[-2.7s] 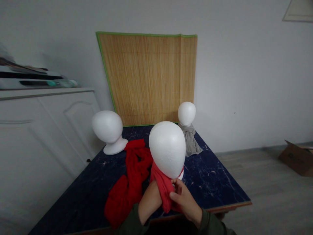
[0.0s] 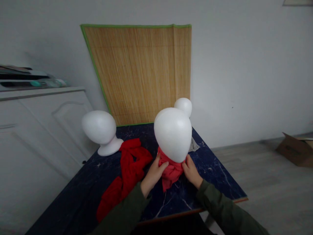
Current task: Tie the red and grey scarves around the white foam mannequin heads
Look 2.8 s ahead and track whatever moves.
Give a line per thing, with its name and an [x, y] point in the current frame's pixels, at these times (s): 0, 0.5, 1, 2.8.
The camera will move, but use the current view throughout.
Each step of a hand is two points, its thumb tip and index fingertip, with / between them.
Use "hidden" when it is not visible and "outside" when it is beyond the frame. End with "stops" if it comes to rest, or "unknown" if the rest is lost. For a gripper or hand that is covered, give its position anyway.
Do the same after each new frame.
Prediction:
white foam mannequin head: [173, 137] [185, 125] stops
coral red scarf: [170, 170] [184, 149] stops
deep red scarf: [127, 175] [127, 175] [131, 168] hidden
left hand: [169, 162]/[167, 152] [184, 146]/[180, 137] [135, 172]/[128, 163] [116, 143]/[105, 142]
right hand: [183, 162]/[181, 153] [194, 145]/[194, 141] [181, 158]/[182, 157] unknown

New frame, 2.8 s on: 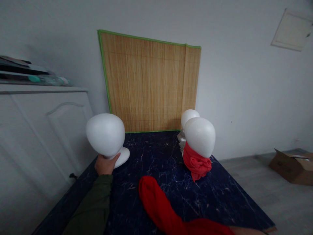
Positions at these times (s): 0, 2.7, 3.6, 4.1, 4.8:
white foam mannequin head: [107, 139] [157, 179] stops
deep red scarf: hidden [192, 166] [189, 193] outside [154, 232]
left hand: [120, 154]/[107, 152] [116, 122]/[114, 121] outside outside/[176, 228] [128, 216]/[127, 210]

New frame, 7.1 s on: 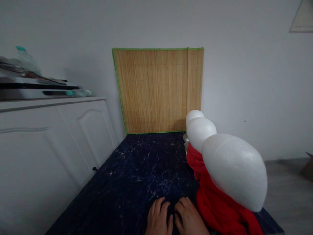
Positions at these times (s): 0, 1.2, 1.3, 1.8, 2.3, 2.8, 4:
right hand: [180, 214]/[175, 214] [181, 216]/[175, 212] [181, 216]/[174, 210] [181, 216]/[174, 211] [180, 216]/[174, 211] [180, 217]/[173, 210] [179, 216]/[173, 207]

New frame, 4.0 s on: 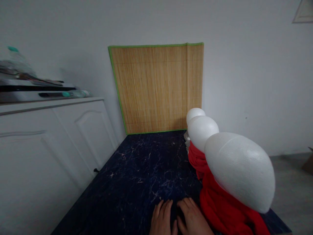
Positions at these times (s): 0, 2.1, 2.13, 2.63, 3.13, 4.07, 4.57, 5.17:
white foam mannequin head: [240, 172] [178, 145] [174, 143] [165, 147] [163, 146] [161, 146] [147, 150] [108, 151]
deep red scarf: [225, 211] [180, 197] [174, 191] [167, 186] [168, 184] [168, 183] [169, 182] [167, 177]
left hand: [170, 220]/[173, 206] [178, 180]/[171, 159] [174, 175]/[167, 157] [156, 169]/[158, 157] [159, 171]/[160, 162] [165, 170]/[157, 160] [159, 167]/[151, 159] [128, 158]/[130, 154]
right hand: [183, 217]/[176, 208] [186, 164]/[182, 156] [186, 164]/[182, 156] [176, 161]/[174, 157] [173, 165]/[173, 157] [181, 170]/[179, 155] [183, 166]/[185, 154] [188, 164]/[187, 156]

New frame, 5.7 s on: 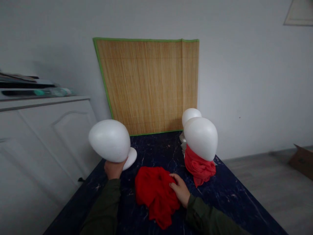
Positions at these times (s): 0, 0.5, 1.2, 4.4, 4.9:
white foam mannequin head: [201, 141] [201, 141] [201, 141] [183, 144] [169, 155]
coral red scarf: [200, 169] [200, 169] [200, 169] [172, 170] [163, 207]
deep red scarf: [157, 193] [156, 189] [162, 190] [142, 227] [142, 227]
right hand: [171, 187]/[168, 179] [170, 185]/[167, 180] [175, 172]/[174, 168] unknown

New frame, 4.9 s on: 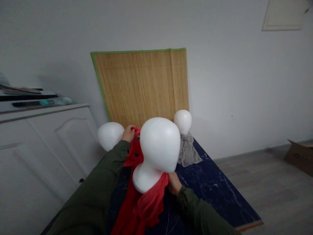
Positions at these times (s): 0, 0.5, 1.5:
white foam mannequin head: [158, 151] [141, 165] [88, 162]
coral red scarf: [152, 196] [154, 203] [147, 180]
right hand: [166, 166]/[160, 165] [159, 172]/[154, 173] [147, 199]/[151, 189]

